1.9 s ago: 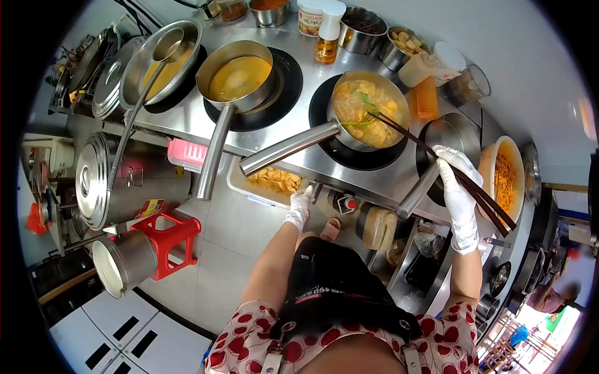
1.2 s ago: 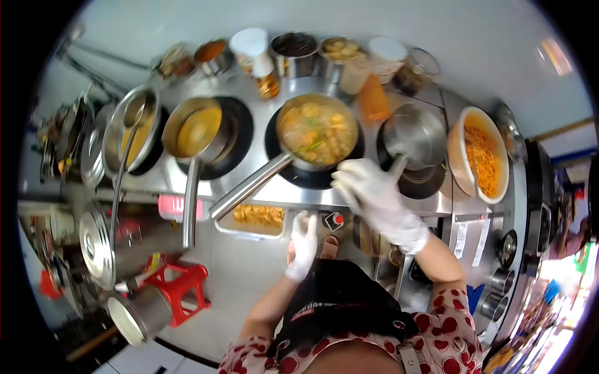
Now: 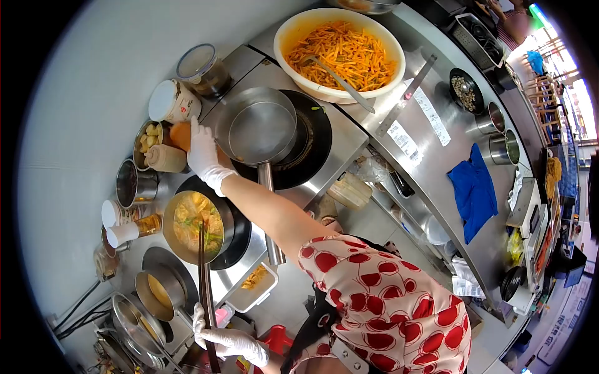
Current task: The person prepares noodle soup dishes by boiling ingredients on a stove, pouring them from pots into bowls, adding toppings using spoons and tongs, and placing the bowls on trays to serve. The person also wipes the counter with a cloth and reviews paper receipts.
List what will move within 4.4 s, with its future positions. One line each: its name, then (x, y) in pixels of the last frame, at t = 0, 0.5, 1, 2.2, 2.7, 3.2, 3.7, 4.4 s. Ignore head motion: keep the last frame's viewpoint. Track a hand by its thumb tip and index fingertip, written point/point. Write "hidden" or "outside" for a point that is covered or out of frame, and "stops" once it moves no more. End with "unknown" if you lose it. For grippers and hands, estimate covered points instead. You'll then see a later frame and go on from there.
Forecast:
long dark wooden chopsticks: (205, 295) (205, 316) (207, 320) hidden (235, 260) (241, 262) (243, 273) (223, 222)
black serving bowl: hidden hidden hidden hidden (521, 291) (486, 202) stops
right hand: (191, 149)/(196, 121) (198, 161)/(199, 137) (192, 165)/(213, 137) unknown

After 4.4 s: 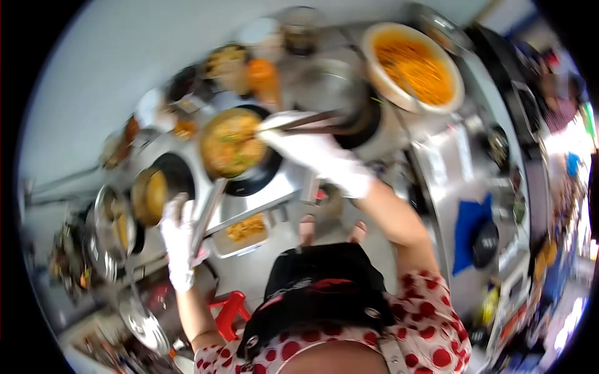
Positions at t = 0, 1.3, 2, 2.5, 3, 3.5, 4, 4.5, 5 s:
long dark wooden chopsticks: (292, 127) (236, 118) (309, 226) (459, 238) (496, 282) (510, 296) (504, 310) (501, 315) (512, 310)
steel saucepan for noodle soup: (234, 143) (234, 143) (238, 140) (391, 165) (483, 224) (501, 223) (501, 214) stops
left hand: (192, 204)/(186, 197) (227, 232)/(231, 224) (231, 261)/(234, 250) (337, 293)/(337, 278) (443, 296)/(440, 287) (479, 280)/(476, 271) (479, 269)/(478, 259) stops
right hand: (265, 139)/(265, 136) (220, 127)/(224, 127) (298, 223)/(282, 210) (469, 238)/(466, 230) (502, 288)/(501, 281) (513, 304)/(513, 299) (507, 318)/(507, 312) (505, 311)/(504, 308) (513, 303)/(514, 301)

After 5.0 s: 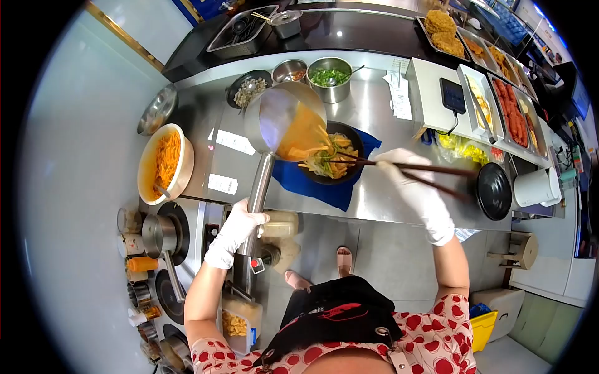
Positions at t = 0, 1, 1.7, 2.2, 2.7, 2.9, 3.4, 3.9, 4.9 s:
long dark wooden chopsticks: (402, 169) (371, 148) (390, 142) (404, 145) (413, 159) (388, 157) (409, 175) (417, 181) (401, 170)
steel saucepan for noodle soup: (285, 122) (282, 116) (293, 119) (295, 118) (298, 118) (301, 117) (298, 111) (288, 116) (242, 160)
left hand: (267, 217)/(265, 208) (258, 211)/(256, 201) (261, 213)/(259, 199) (261, 213)/(258, 199) (260, 211)/(258, 198) (263, 211)/(259, 198) (263, 212)/(260, 201) (261, 218)/(260, 212) (246, 261)/(252, 251)
right hand: (382, 166)/(380, 161) (352, 149)/(348, 142) (370, 137)/(367, 132) (381, 139)/(378, 136) (391, 154)/(387, 148) (372, 156)/(370, 148) (396, 173)/(392, 167) (404, 180)/(401, 175) (413, 173)/(406, 166)

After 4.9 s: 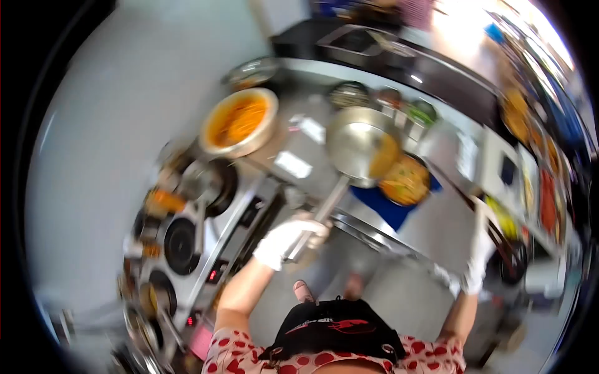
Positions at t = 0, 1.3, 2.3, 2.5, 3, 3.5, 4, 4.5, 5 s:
long dark wooden chopsticks: (471, 203) (154, 256) hidden hidden hidden hidden hidden hidden hidden
steel saucepan for noodle soup: (362, 145) (167, 245) hidden hidden hidden hidden hidden hidden hidden
steel pot of chopped scallions: (420, 117) (420, 117) (418, 115) (418, 119) (415, 132) (411, 132) (423, 122) stops
metal scallion spoon: hidden hidden hidden (427, 120) (429, 138) (423, 169) (437, 127) stops
metal peanut spoon: hidden hidden (393, 96) (393, 96) (393, 96) (393, 96) (393, 96) (393, 102) (399, 117)
left hand: (324, 231)/(329, 226) (175, 289)/(180, 290) (407, 114)/(405, 115) (408, 119)/(405, 119) (400, 130)/(397, 128) (395, 130)/(392, 128) (391, 110)/(390, 117) (380, 107)/(377, 106) (377, 110)/(373, 109)
right hand: (479, 207)/(475, 202) (170, 270)/(168, 268) (431, 111)/(429, 109) (431, 119)/(429, 118) (443, 132)/(437, 133) (435, 167)/(434, 164) (443, 124)/(453, 121) (399, 97)/(398, 96) (405, 114)/(403, 113)

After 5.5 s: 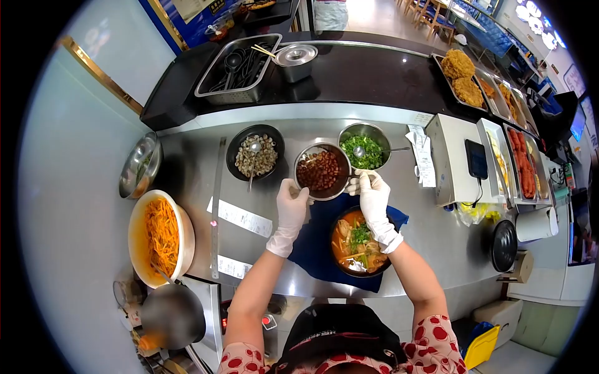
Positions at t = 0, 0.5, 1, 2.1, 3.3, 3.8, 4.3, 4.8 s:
steel pot of peanuts: (322, 171) (321, 177) (316, 168) (317, 137) stops
metal peanut spoon: (344, 176) (375, 210) (381, 207) (326, 145) stops
black bowl of snail meat: (255, 153) (255, 153) (255, 153) (255, 153) (264, 166) (273, 173) (272, 164) (272, 165)
metal snail-meat spoon: (253, 165) (253, 165) (253, 165) (255, 161) (290, 170) (345, 205) (371, 223) (287, 163)
left hand: (308, 188)/(301, 189) (308, 194)/(302, 194) (306, 186)/(302, 185) (241, 174)/(241, 169) (251, 190)/(253, 182) (260, 198)/(260, 189) (252, 184)/(251, 185) (182, 105)/(182, 103)
right hand: (362, 172)/(356, 174) (406, 214)/(398, 211) (403, 228)/(402, 219) (254, 180)/(252, 175) (296, 164)/(291, 166) (372, 210)/(366, 210) (386, 259)/(384, 252) (292, 169)/(293, 158)

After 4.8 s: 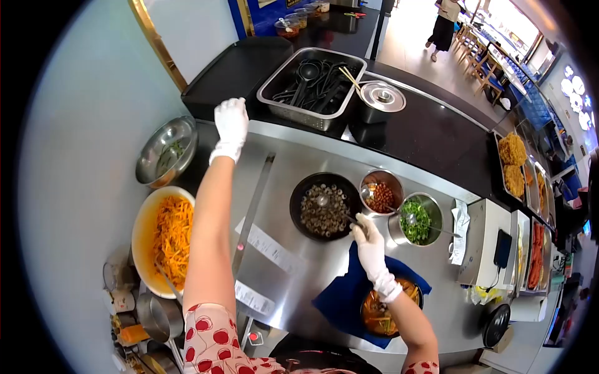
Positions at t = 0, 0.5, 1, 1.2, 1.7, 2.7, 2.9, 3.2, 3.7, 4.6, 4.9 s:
black serving bowl: (390, 307) (390, 307) (390, 307) (390, 307) (390, 307) (391, 306) (390, 305) (411, 298) (460, 186) (455, 148) (455, 148)
black serving tray: (234, 75) (236, 76) (240, 72) (248, 64) (465, 146) (442, 151) stops
left hand: (243, 106)/(242, 103) (244, 94)/(244, 96) (245, 82)/(244, 82) (247, 82)/(243, 79) (424, 177)/(430, 178) (369, 302)/(370, 290) (369, 306)/(371, 290) (387, 299)/(390, 278) (448, 172)/(451, 162) (383, 86)/(379, 86) (312, 82)/(308, 80)
right hand: (356, 230)/(359, 217) (400, 247)/(403, 238) (420, 258)/(422, 252) (438, 271)/(439, 265) (484, 296)/(486, 291) (423, 310)/(416, 299) (425, 309)/(416, 299) (454, 302)/(440, 291) (497, 196)/(477, 192) (496, 181)/(482, 179) (499, 200)/(488, 199)

